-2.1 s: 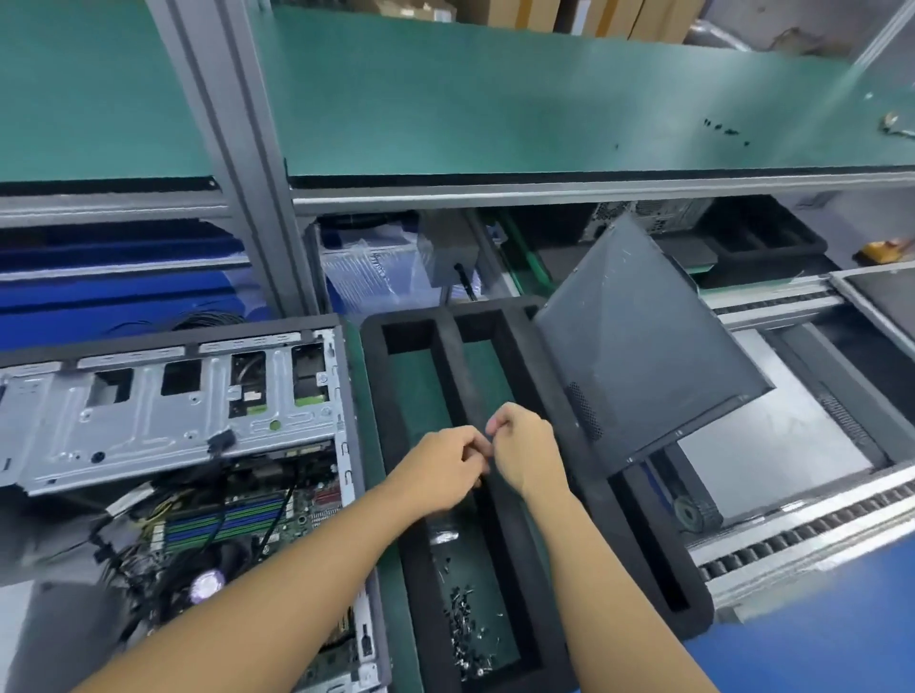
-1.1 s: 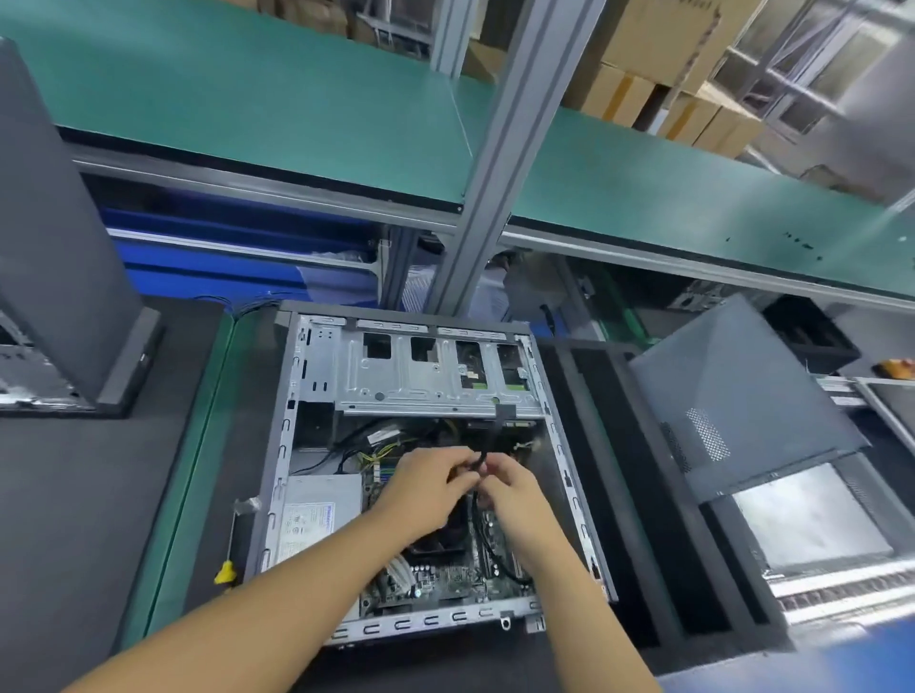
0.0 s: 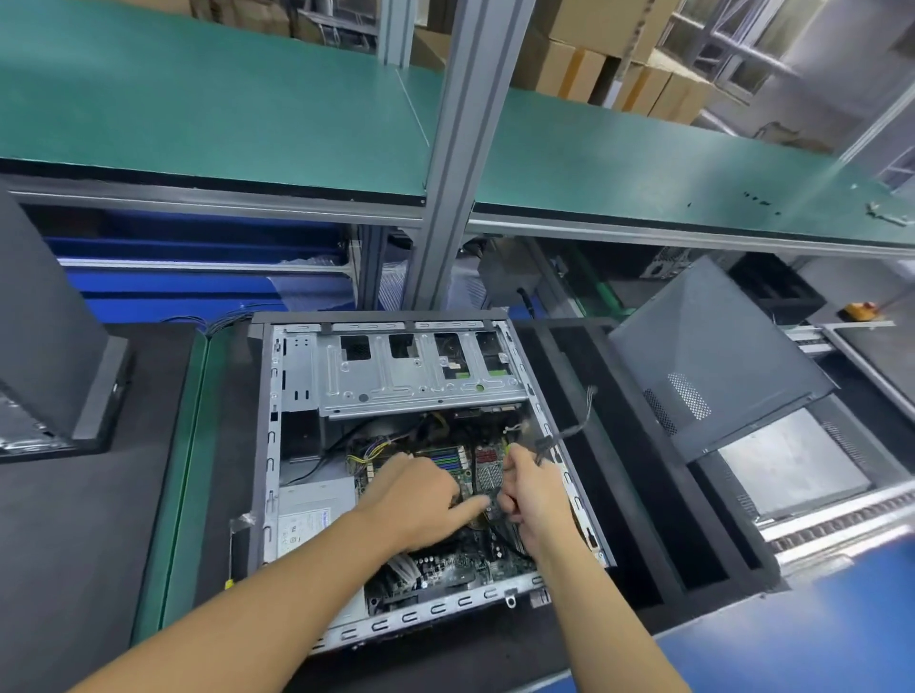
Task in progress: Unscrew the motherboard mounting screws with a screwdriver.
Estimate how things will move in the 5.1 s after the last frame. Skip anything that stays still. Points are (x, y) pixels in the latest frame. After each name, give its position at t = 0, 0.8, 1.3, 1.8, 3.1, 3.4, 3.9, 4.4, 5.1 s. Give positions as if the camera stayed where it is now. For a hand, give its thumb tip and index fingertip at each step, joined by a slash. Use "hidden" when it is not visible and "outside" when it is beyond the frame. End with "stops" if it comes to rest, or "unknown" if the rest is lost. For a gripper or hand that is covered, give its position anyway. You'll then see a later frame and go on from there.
bunch of black SATA cables: (540, 446) (511, 438) (509, 437) (507, 437) (483, 438) (472, 434) (452, 433) (463, 443) (621, 413)
left hand: (488, 493)/(426, 515) (413, 449)/(422, 442) (428, 439)/(431, 432) (426, 435)/(432, 419) (467, 422)/(471, 432) (475, 438)/(473, 446) (457, 412)/(466, 387) (472, 402)/(478, 380) (641, 430)/(638, 434)
right hand: (507, 452)/(505, 467) (473, 495)/(475, 519) (471, 498)/(475, 520) (472, 501)/(473, 515) (464, 457)/(467, 464) (459, 474)/(450, 477) (431, 473)/(427, 455) (454, 475)/(440, 478) (631, 436)/(640, 459)

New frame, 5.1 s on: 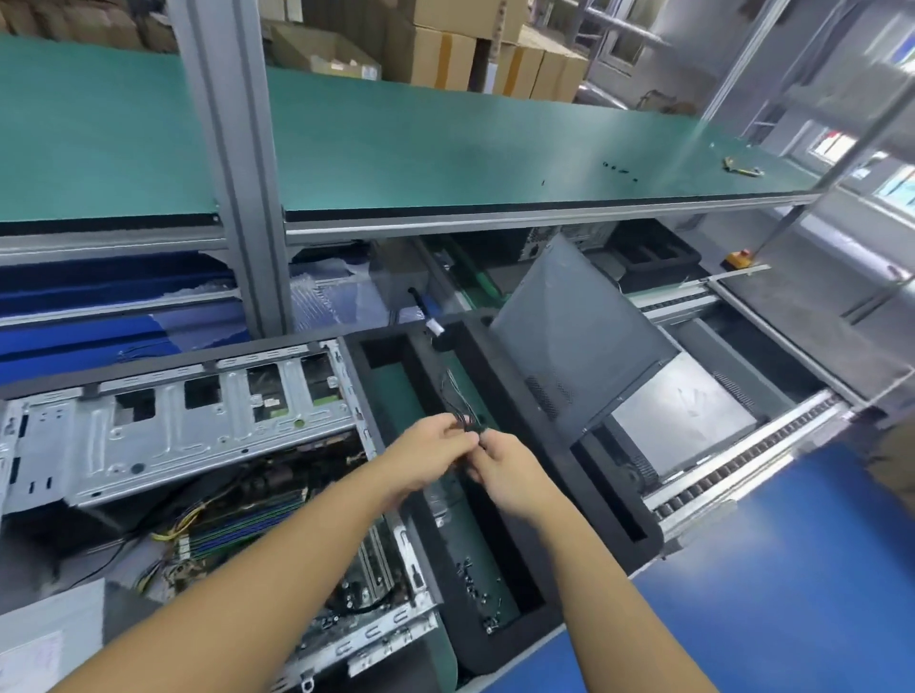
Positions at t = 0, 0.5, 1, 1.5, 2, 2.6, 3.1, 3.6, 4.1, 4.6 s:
bunch of black SATA cables: (466, 419) (511, 453) (487, 431) (504, 457) stops
long black front-panel cable: (365, 607) (365, 607) (365, 607) (365, 607) (365, 607) (326, 550) (303, 559) stops
left hand: (474, 438)/(477, 442) (485, 508)/(468, 500) (478, 446)/(479, 449) (344, 444)/(347, 449) (205, 529)/(203, 532) (246, 491)/(233, 482) (245, 494)/(241, 472) (249, 496)/(248, 466) (245, 490)/(243, 464) (241, 487)/(244, 464)
right hand: (469, 445)/(473, 471) (536, 473)/(540, 482) (497, 443)/(492, 446) (395, 413)/(384, 422) (309, 501)/(296, 513) (314, 522)/(301, 534) (300, 518)/(296, 528) stops

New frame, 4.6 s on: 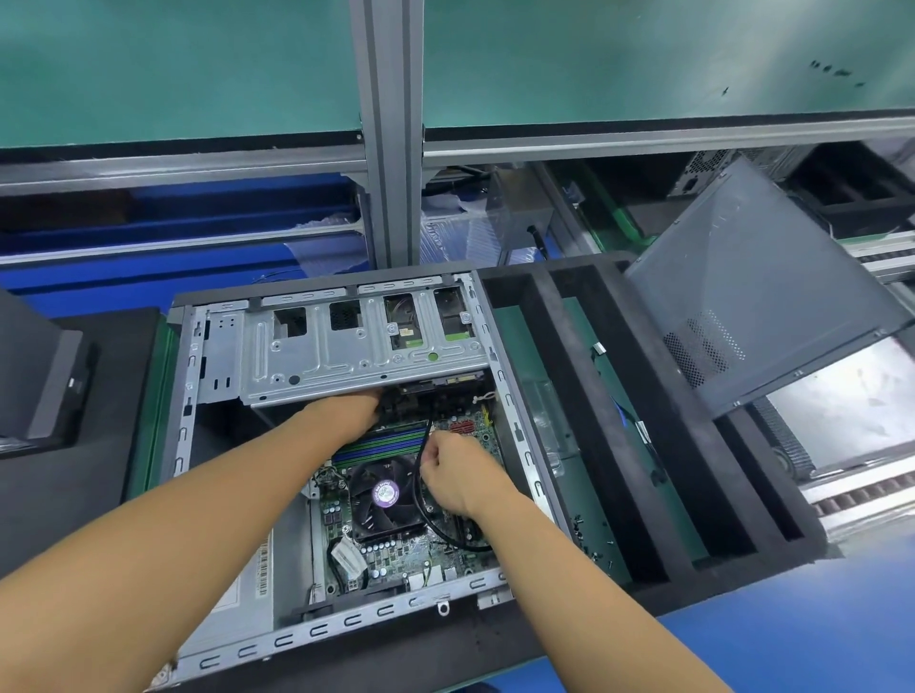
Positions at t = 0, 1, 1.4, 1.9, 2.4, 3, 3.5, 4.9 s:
left hand: (371, 409)/(373, 388) (376, 404)/(372, 413) (413, 402)/(377, 388) (412, 402)/(397, 401) (400, 402)/(395, 397) (396, 410)/(400, 405) (393, 412)/(395, 408) (404, 427)/(400, 407)

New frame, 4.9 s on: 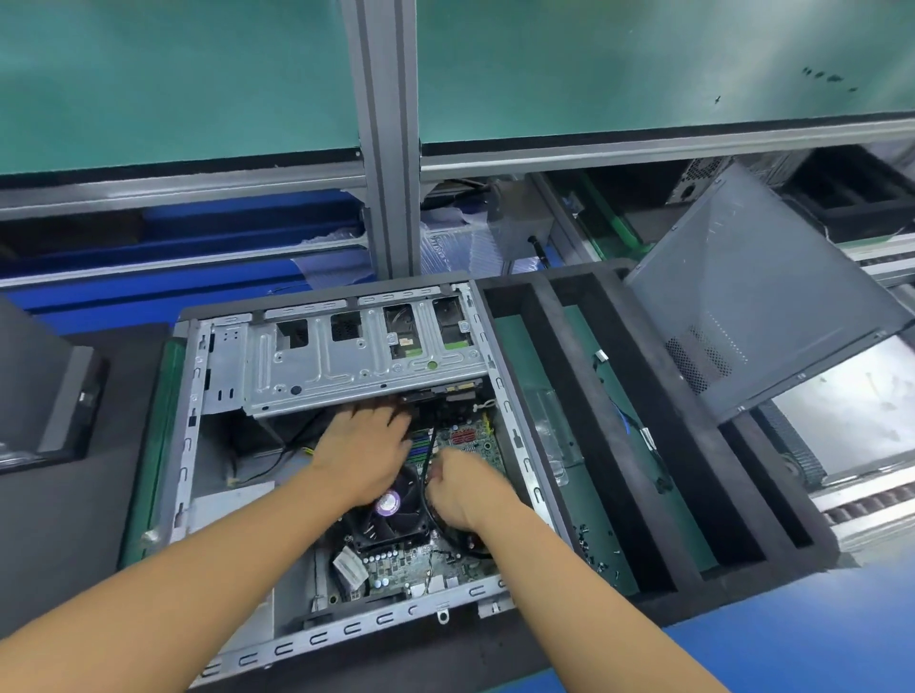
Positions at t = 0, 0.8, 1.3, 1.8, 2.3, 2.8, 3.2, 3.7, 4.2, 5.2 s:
long black front-panel cable: (425, 492) (321, 517) stops
yellow and black power wires: hidden (324, 440) (311, 445) (317, 450) (303, 447) (284, 440) (294, 442) (326, 431) (315, 438) (316, 433)
left hand: (405, 436)/(401, 416) (358, 484)/(350, 455) (333, 481)/(327, 471) (320, 478)/(318, 458) (297, 464)/(284, 440) (288, 474)/(276, 496) (280, 455)/(271, 492) (303, 457)/(306, 476) (301, 468)/(307, 446) (286, 465)/(302, 469)
right hand: (437, 474)/(439, 472) (398, 433)/(384, 425) (373, 434)/(375, 426) (334, 462)/(332, 439) (311, 448)/(289, 435) (323, 421)/(323, 420) (336, 414)/(347, 419) (400, 424)/(390, 419) (327, 436)/(337, 435) (355, 421)/(366, 433)

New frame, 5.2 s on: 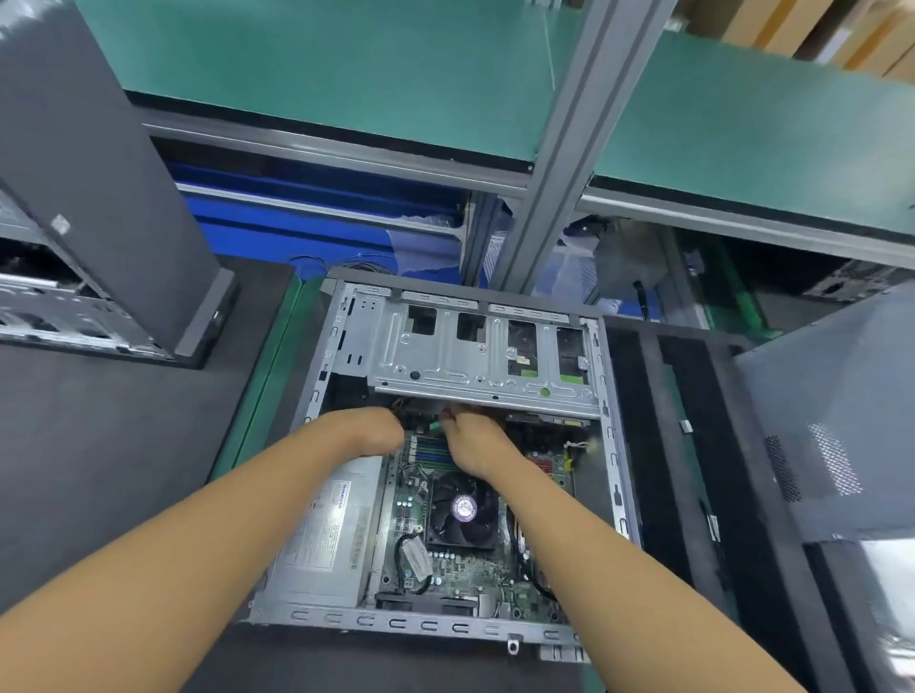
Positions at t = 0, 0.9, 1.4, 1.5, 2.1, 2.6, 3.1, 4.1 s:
yellow and black power wires: (410, 419) (400, 414) (415, 431) (417, 437) (420, 433) (420, 434) (421, 441) (422, 434)
left hand: (379, 440)/(390, 448) (399, 451)/(398, 419) (398, 437)/(414, 443) (401, 437)/(412, 455) (406, 418)/(407, 433) (403, 429)/(398, 446) (404, 420)/(411, 431) (408, 431)/(392, 451)
right hand: (449, 420)/(452, 432) (527, 490)/(532, 451) (519, 485)/(507, 447) (506, 469)/(489, 442) (404, 473)/(411, 463) (412, 469)/(415, 461) (439, 435)/(432, 468) (416, 504)/(431, 515)

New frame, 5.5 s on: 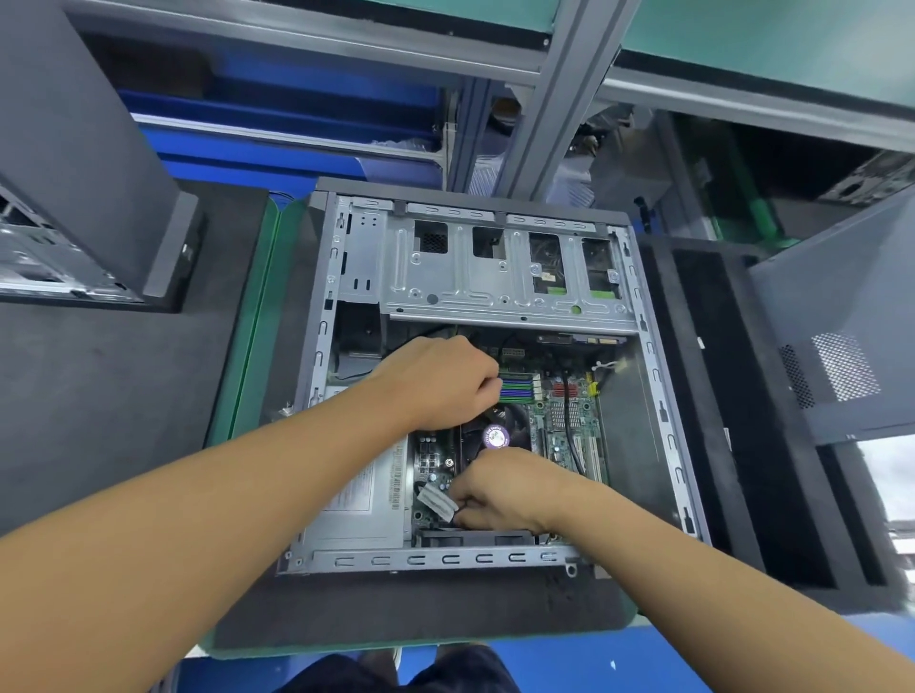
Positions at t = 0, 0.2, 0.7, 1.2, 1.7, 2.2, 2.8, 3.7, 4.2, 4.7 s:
long black front-panel cable: (568, 429) (568, 429) (568, 429) (618, 411) (635, 428) (625, 433) (633, 434) (604, 402) (658, 489) (658, 489)
black fan cable with white tag: (437, 502) (436, 495) (442, 457) (450, 454) (441, 470) (441, 470) (441, 470) (441, 470) hidden hidden
left hand: (495, 369)/(463, 389) (494, 366)/(463, 388) (491, 383)/(469, 395) (502, 433)/(486, 423) (529, 466)/(546, 397) (513, 482)/(549, 395) (513, 482)/(550, 393) (541, 413)/(543, 406) (592, 391)/(585, 391) (598, 377)/(584, 391)
right hand: (460, 507)/(480, 505) (458, 498)/(483, 500) (465, 443)/(466, 461) (532, 424)/(534, 442) (533, 479)/(561, 517) (540, 503)/(551, 514) (551, 514)/(552, 532) (557, 428)/(566, 453) (653, 393)/(632, 369) (668, 380)/(660, 349)

